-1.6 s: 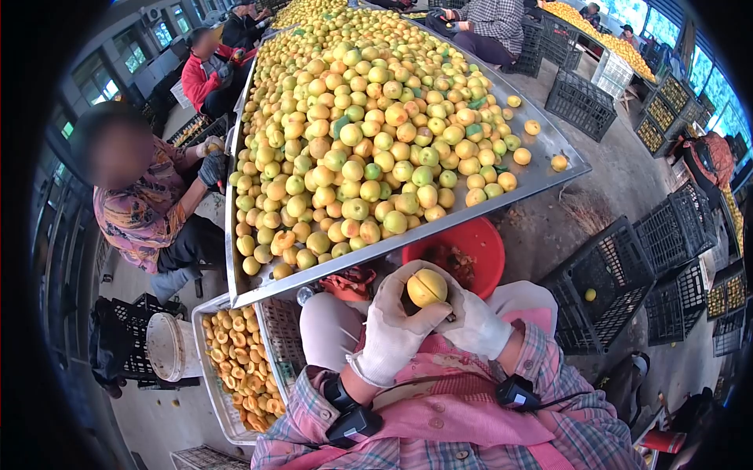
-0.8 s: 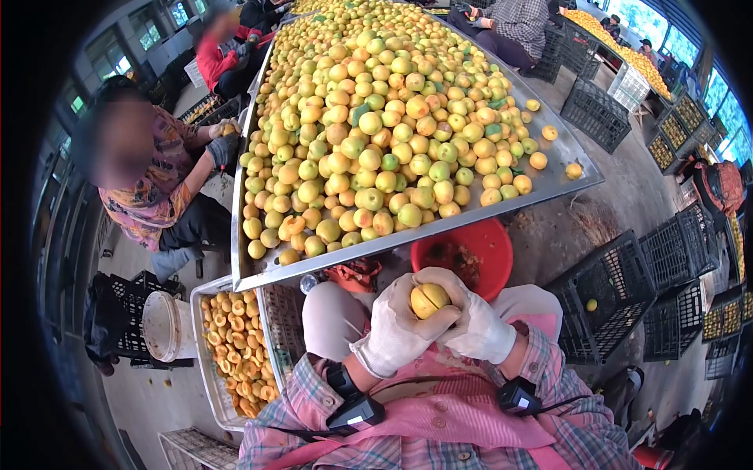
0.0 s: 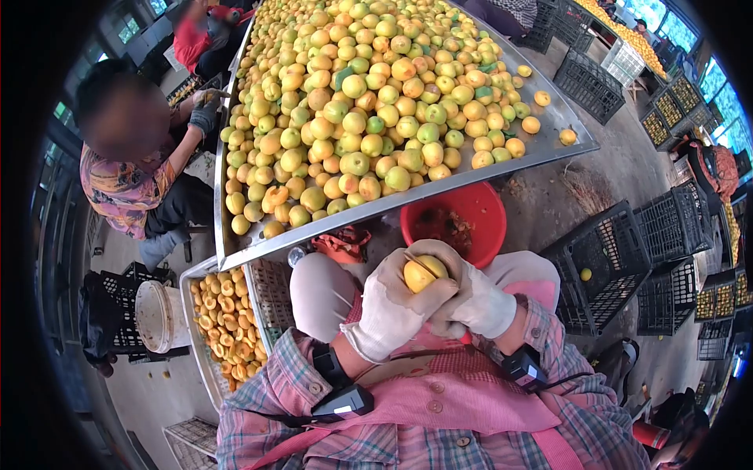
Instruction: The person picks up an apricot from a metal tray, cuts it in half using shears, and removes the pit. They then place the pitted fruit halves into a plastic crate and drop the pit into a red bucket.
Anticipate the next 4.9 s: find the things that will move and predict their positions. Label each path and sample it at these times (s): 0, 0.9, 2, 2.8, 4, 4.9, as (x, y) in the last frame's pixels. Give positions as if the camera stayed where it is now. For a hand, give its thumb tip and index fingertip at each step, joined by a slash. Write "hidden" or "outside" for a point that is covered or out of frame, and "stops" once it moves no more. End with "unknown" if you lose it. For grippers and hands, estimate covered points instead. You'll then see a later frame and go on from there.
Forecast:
yellow-orange apricot: (424, 274) (418, 273) (413, 261) (424, 271) (443, 296) hidden
red-handled curved cutting tool: (453, 320) (440, 295) hidden (558, 227) (546, 249) (451, 308)
left hand: (451, 285)/(438, 269) (428, 303)/(433, 253) (402, 262)/(433, 250) (432, 302)/(441, 249) (448, 286)/(459, 271) (435, 291)/(444, 298)
right hand: (435, 321)/(412, 252) (437, 292)/(430, 234) (427, 282)/(427, 226) (555, 195)/(540, 232) (494, 245)/(491, 240) (399, 301)/(447, 301)

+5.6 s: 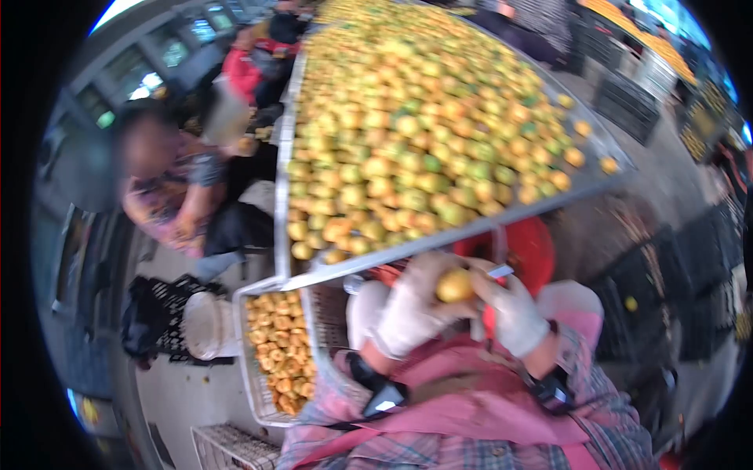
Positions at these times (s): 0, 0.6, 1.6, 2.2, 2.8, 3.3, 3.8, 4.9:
yellow-orange apricot: (454, 286) (437, 288) (352, 315) (366, 301) (381, 283) (471, 288) (473, 305) (479, 307)
red-handled curved cutting tool: (497, 276) (474, 280) (403, 304) (437, 297) (529, 239) (578, 264) (548, 266) (578, 253)
apricot pit with bits of flesh: hidden hidden (351, 315) (363, 303) (378, 287) (467, 290) hidden (473, 307)
left hand: (474, 313)/(462, 267) (460, 311)/(442, 271) (324, 300)/(367, 300) (251, 384)/(267, 379) (344, 264)/(396, 263) (434, 255)/(493, 284) (484, 305)/(475, 283) (458, 268)/(496, 295)
right hand: (477, 275)/(461, 274) (454, 281)/(438, 271) (383, 317)/(382, 293) (417, 301)/(409, 304) (494, 224)/(477, 257) (538, 248)/(531, 239) (518, 256)/(499, 261) (558, 232)/(544, 273)

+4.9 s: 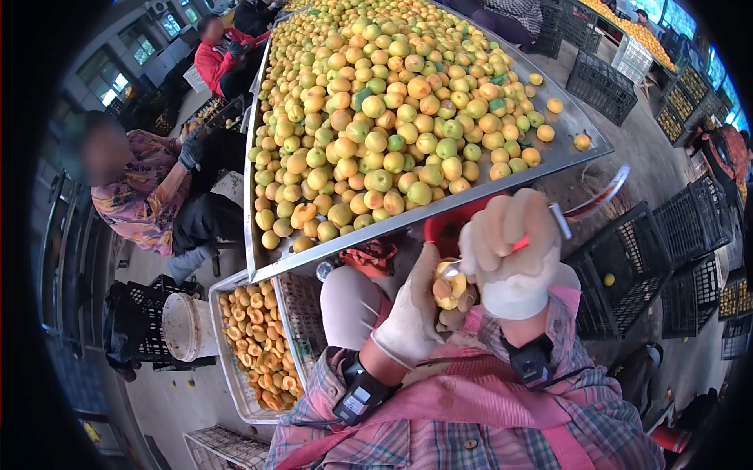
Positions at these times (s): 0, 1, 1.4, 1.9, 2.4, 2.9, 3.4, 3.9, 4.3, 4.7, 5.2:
yellow-orange apricot: (448, 287) (389, 266) (396, 274) (407, 278) (283, 347) (280, 386) (279, 398) hidden hidden hidden hidden
red-handled curved cutting tool: (553, 223) (455, 242) (455, 253) (434, 270) (484, 267) (505, 259) (509, 267) (510, 262) (526, 254) (586, 253) (590, 258)
apricot pit with bits of flesh: (442, 288) (416, 256) (414, 265) (424, 272) hidden hidden hidden hidden hidden hidden hidden
left hand: (424, 247)/(466, 273) (388, 251)/(402, 245) (421, 275)/(418, 263) (414, 280)/(411, 277) (276, 339)/(279, 334) (266, 383)/(275, 376) (285, 390)/(273, 390) (292, 395)/(270, 390) (263, 319)/(261, 314) (333, 223)/(330, 216) (317, 216)/(294, 207)
right hand: (529, 201)/(515, 246) (429, 250)/(423, 232) (424, 257)/(421, 254) (429, 257)/(422, 267) (481, 230)/(474, 234) (500, 234)/(499, 243) (505, 242)/(505, 249) (509, 240)/(499, 247) (526, 228)/(523, 230) (591, 235)/(578, 226) (598, 244)/(581, 230)

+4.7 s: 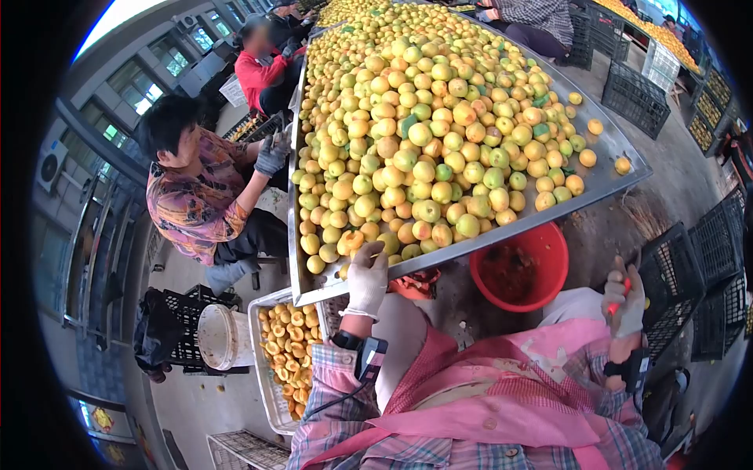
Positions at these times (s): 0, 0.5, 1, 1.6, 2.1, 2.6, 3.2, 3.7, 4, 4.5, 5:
red-handled curved cutting tool: (625, 286) (628, 292) (619, 288) (629, 300) (629, 303) (560, 293) (561, 301) (561, 304) (552, 301) (543, 301) (549, 308)
orange apricot half: (351, 242) (353, 238) (281, 335) hidden hidden hidden hidden hidden hidden hidden hidden
yellow-green apricot with orange blush: (387, 242) (387, 242) (387, 242) (388, 240) (371, 232) (462, 281) (506, 293) (505, 302) (502, 292) (504, 283) (512, 282)
left hand: (381, 254)/(379, 246) (365, 244)/(341, 234) (295, 334)/(266, 324) (395, 249)/(386, 226) (383, 234)/(374, 225) (437, 260)/(474, 261) (499, 259)/(526, 272) (506, 267)/(529, 286) (499, 262)/(525, 276) (494, 260)/(520, 264) (506, 275)/(516, 260)
right hand: (630, 268)/(618, 259) (637, 277)/(621, 263) (625, 271)/(610, 259) (638, 284)/(625, 272) (638, 282)/(623, 270) (559, 299)/(547, 304) (560, 313)/(563, 308) (563, 315)/(567, 306) (548, 310)/(546, 310) (545, 298)/(533, 321) (553, 298)/(538, 326)

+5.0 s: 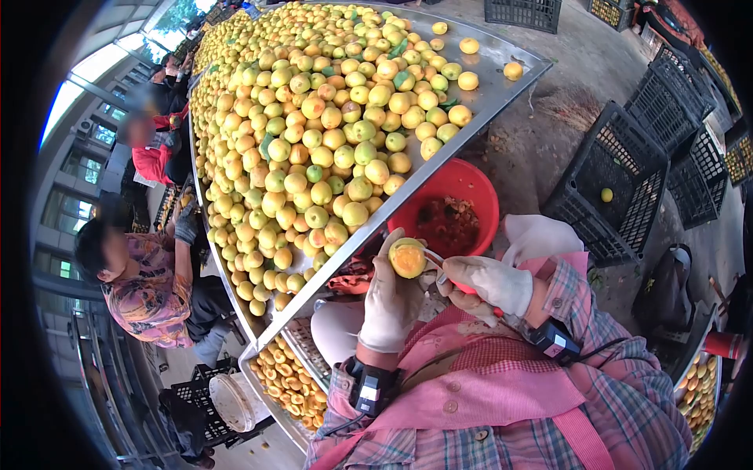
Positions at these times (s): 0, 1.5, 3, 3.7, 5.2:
red-handled curved cutting tool: (449, 273) (455, 283) (445, 258) (447, 266) (456, 263)
left hand: (377, 262)/(397, 234) (426, 292)/(419, 253) (418, 264)/(412, 236) (422, 277)/(419, 247) (402, 268)/(411, 235)
right hand: (448, 262)/(447, 295) (453, 263)/(451, 303) (443, 261)/(452, 251) (452, 271)/(456, 261) (452, 269)/(463, 259)

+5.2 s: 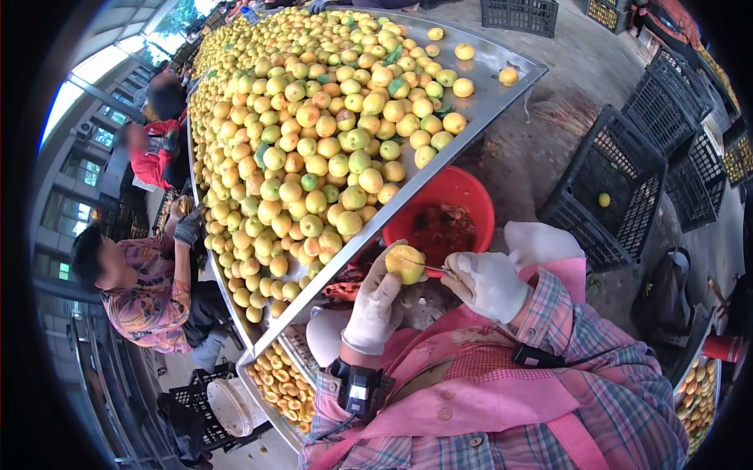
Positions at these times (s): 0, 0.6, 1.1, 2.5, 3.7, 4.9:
red-handled curved cutting tool: (448, 273) (452, 257) (486, 232) (419, 263) (408, 284) (409, 299)
yellow-green apricot with orange blush: (404, 264) (403, 275) (391, 269) (366, 265) (367, 279) (369, 285)
left hand: (392, 279)/(403, 245) (388, 288)/(408, 257) (378, 283)/(393, 247) (362, 285)/(367, 243) (365, 295)/(374, 255) (383, 297)/(376, 262)
right hand: (444, 279)/(455, 269) (451, 266)/(460, 257) (466, 236)/(471, 226) (417, 265)/(401, 246) (404, 295)/(395, 251) (398, 307)/(387, 251)

